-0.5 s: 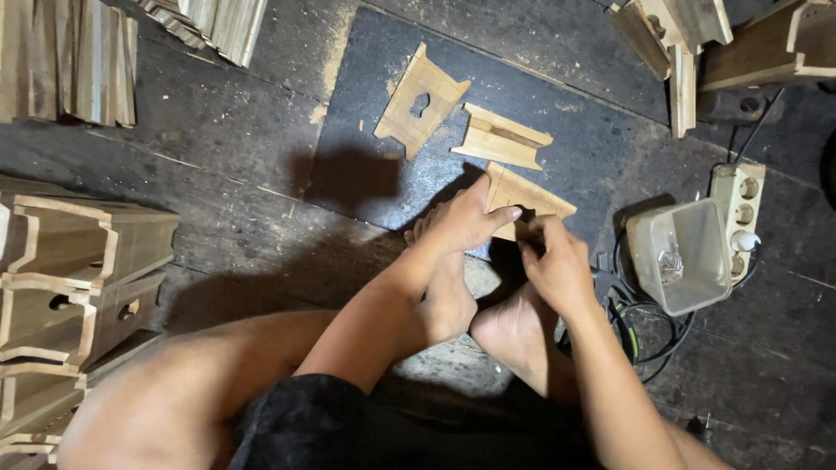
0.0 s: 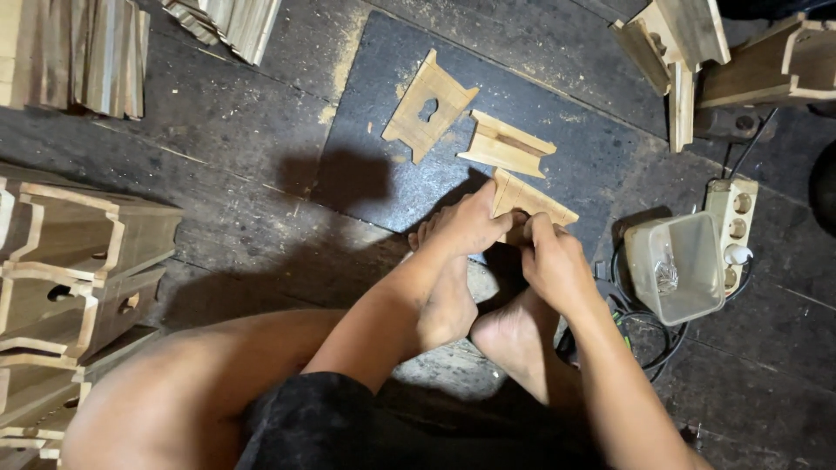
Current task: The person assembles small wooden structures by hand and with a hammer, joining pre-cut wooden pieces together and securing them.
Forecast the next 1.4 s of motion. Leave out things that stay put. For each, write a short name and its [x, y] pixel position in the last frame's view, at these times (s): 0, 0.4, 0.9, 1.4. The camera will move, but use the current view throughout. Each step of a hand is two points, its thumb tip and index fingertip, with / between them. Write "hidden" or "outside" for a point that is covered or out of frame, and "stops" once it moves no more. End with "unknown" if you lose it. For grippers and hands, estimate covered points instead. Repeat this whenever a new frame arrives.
left hand: [524, 218]/[505, 203] [514, 217]/[502, 206] [518, 213]/[501, 197] [519, 209]/[496, 186]
right hand: [523, 248]/[528, 235] [526, 246]/[527, 234] [516, 237]/[533, 229] [563, 325]/[601, 316]

